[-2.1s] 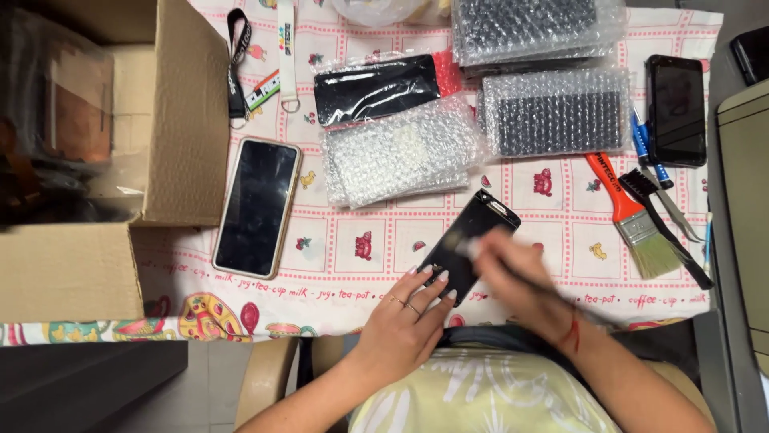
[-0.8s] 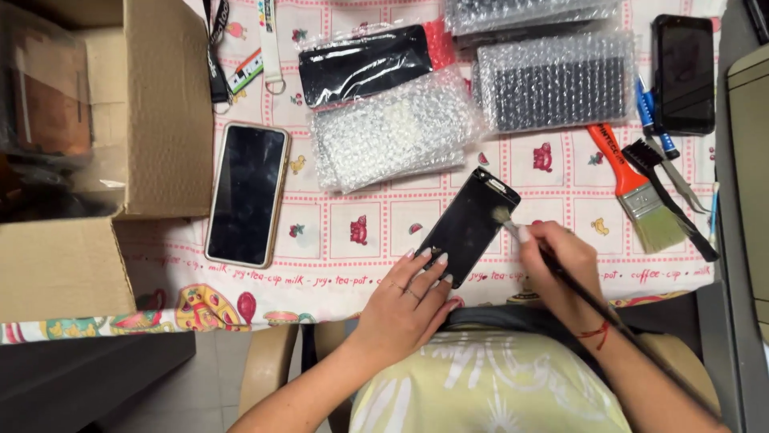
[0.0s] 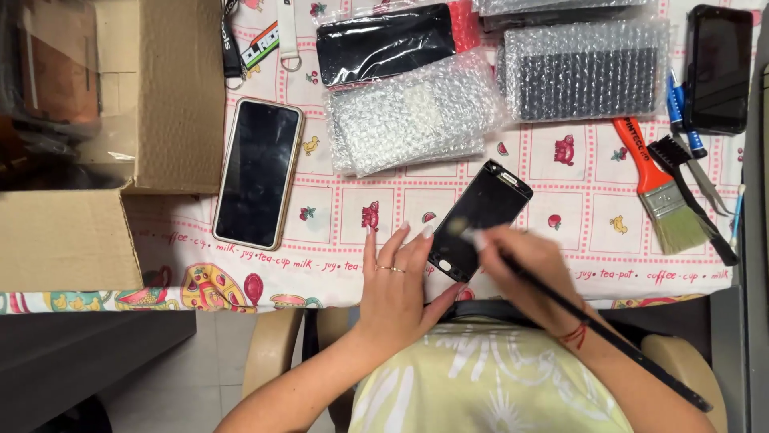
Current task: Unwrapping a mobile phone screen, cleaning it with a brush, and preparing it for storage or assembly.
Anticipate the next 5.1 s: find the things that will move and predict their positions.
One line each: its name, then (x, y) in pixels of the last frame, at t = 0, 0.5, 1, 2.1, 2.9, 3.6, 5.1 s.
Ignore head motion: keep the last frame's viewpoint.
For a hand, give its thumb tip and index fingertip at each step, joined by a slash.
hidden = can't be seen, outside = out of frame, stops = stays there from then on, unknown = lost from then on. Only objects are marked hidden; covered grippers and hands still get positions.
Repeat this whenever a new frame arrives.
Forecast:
cracked phone screen with gold bezel and black back: (479, 221) (479, 224) (471, 217) (465, 219) (457, 220) (488, 262) (508, 229)
thin black paintbrush: (579, 315) (598, 330) (583, 277) (656, 244) (723, 263) outside (612, 212)
left hand: (461, 285)/(428, 232) (470, 290)/(431, 236) (450, 276)/(409, 223) (447, 271)/(414, 221) (442, 275)/(405, 211) (446, 287)/(453, 277) (463, 302)/(491, 293)
right hand: (479, 252)/(477, 255) (496, 284)/(490, 292) (457, 248)/(446, 242) (555, 222)/(553, 241) (592, 220)/(581, 228) (649, 197)/(637, 203) (630, 203)/(658, 171)

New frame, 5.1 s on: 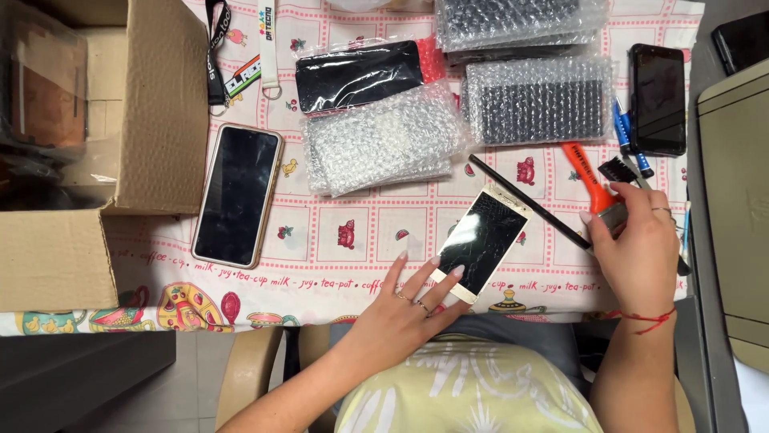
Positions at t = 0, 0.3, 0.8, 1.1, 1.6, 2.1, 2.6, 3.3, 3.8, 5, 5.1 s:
cracked phone screen with gold bezel and black back: (479, 243) (474, 224) (427, 214) (426, 222) (424, 216) (426, 219) (417, 218) (441, 223) (459, 220) stops
wide paintbrush with orange handle: (603, 202) (604, 207) (586, 241) (528, 238) (543, 200) (538, 199) (538, 199) (600, 193) (555, 224) (527, 249) (541, 207)
left hand: (439, 314)/(465, 305) (447, 313)/(437, 273) (394, 265)/(391, 247) (392, 261)/(389, 257) (389, 254)/(373, 231) (391, 256)/(383, 233) (382, 249)/(375, 237) (436, 288)/(434, 274) (435, 304)/(457, 281) (443, 300)/(456, 281) (436, 301)/(457, 282)
right hand: (592, 218)/(615, 188) (594, 222)/(609, 196) (587, 267)/(586, 235) (532, 249)/(518, 235) (535, 214)/(530, 202) (534, 214)/(529, 201) (534, 214)/(529, 201) (578, 200)/(584, 198) (504, 203)/(507, 204) (474, 234)/(466, 226) (489, 201)/(486, 201)

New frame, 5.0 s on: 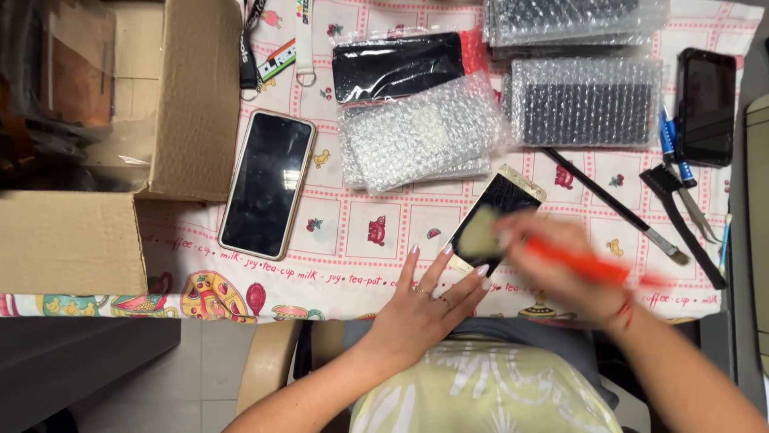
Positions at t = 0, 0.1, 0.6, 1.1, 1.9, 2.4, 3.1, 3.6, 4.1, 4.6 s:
wide paintbrush with orange handle: (565, 259) (582, 216) (516, 306) (565, 229) (557, 272) (531, 325) (523, 293) (566, 227) (518, 284) (550, 282)
left hand: (470, 304)/(487, 286) (463, 304)/(488, 287) (452, 305)/(487, 297) (459, 306)/(484, 292) (474, 308)/(480, 287) (471, 309)/(481, 286) (471, 312)/(477, 289) (467, 311)/(478, 288) (468, 310)/(476, 289) (471, 304)/(477, 287)
right hand: (509, 239)/(500, 231) (527, 206)/(523, 206) (481, 264)/(481, 263) (515, 227)/(515, 237) (532, 234)/(535, 243) (515, 269)/(515, 279) (487, 244)/(492, 255) (521, 204)/(524, 222) (487, 240)/(494, 249) (516, 251)/(515, 253)

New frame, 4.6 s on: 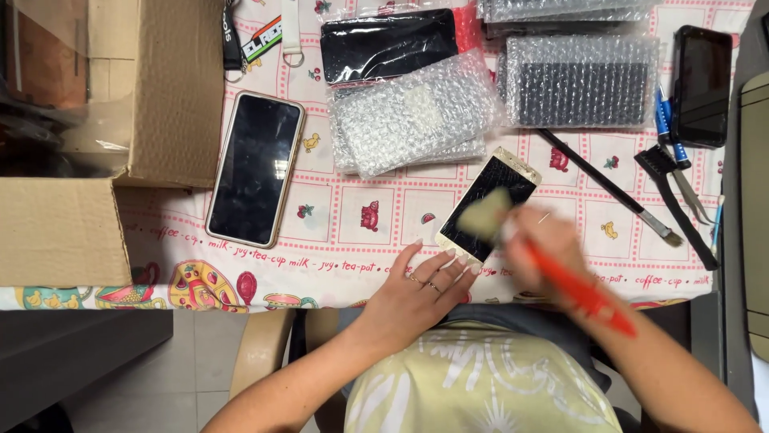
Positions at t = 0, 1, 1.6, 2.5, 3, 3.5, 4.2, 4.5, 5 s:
wide paintbrush with orange handle: (547, 265) (530, 296) (547, 281) (573, 256) (549, 255) (554, 222) (542, 235) (560, 252) (575, 271)
right hand: (513, 234)/(511, 236) (485, 257)/(487, 256) (511, 247)/(512, 238) (517, 242)/(524, 244) (503, 233)/(510, 231) (498, 224)/(504, 218) (486, 234)/(492, 229) (506, 244)/(506, 244) (525, 247)/(522, 247)

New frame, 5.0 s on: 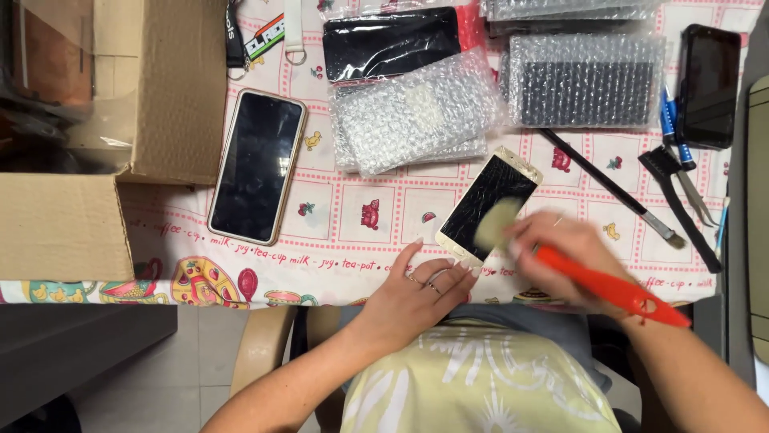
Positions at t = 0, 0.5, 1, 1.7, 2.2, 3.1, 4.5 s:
cracked phone screen with gold bezel and black back: (489, 207) (486, 210) (489, 207) (490, 210) (490, 206) (488, 206) (511, 165)
wide paintbrush with orange handle: (574, 269) (589, 200) (560, 252) (547, 265) (513, 290) (553, 244) outside
left hand: (456, 292)/(471, 276) (466, 296)/(472, 277) (453, 293)/(472, 276) (461, 294)/(473, 276) (444, 291)/(467, 276) (464, 293)/(471, 275) (459, 232)/(479, 208)
right hand: (525, 245)/(522, 245) (525, 189)/(518, 187) (523, 208)/(517, 218) (529, 224)/(531, 231) (479, 248)/(484, 254) (508, 225)/(514, 226) (720, 215)/(692, 237)

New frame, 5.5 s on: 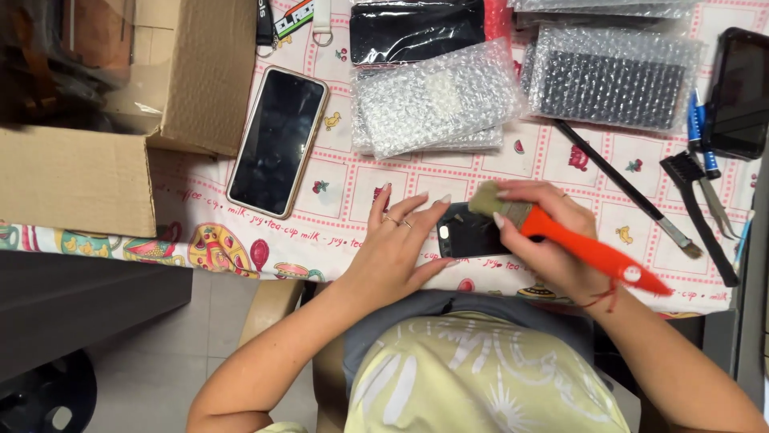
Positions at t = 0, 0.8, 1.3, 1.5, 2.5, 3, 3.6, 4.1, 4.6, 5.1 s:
cracked phone screen with gold bezel and black back: (490, 229) (495, 222) (501, 215) (500, 213) (493, 234) (488, 247) (501, 255) stops
wide paintbrush with orange handle: (562, 238) (577, 267) (637, 254) (621, 209) (643, 190) stops
empty clear bubble wrap pouch: (437, 97) (437, 97) (437, 97) (437, 97) (436, 61) (481, 50) (520, 148) (523, 147) (527, 156) (522, 181)
left hand: (452, 259)/(445, 201) (452, 258)/(443, 217) (451, 257)/(444, 218) (455, 257)/(442, 215) (459, 101)/(474, 29) (506, 98)/outside (502, 155)/(512, 118) (512, 153)/(526, 120) (516, 184)/(559, 116) (507, 207)/(575, 153)
right hand: (498, 225)/(502, 202) (524, 247)/(528, 245) (597, 243)/(612, 253) (594, 229)/(642, 218) (529, 278)/(533, 204) (505, 299)/(534, 227) (527, 191)/(527, 176) (575, 188)/(572, 178) (578, 204)/(578, 201) (593, 218)/(585, 223)

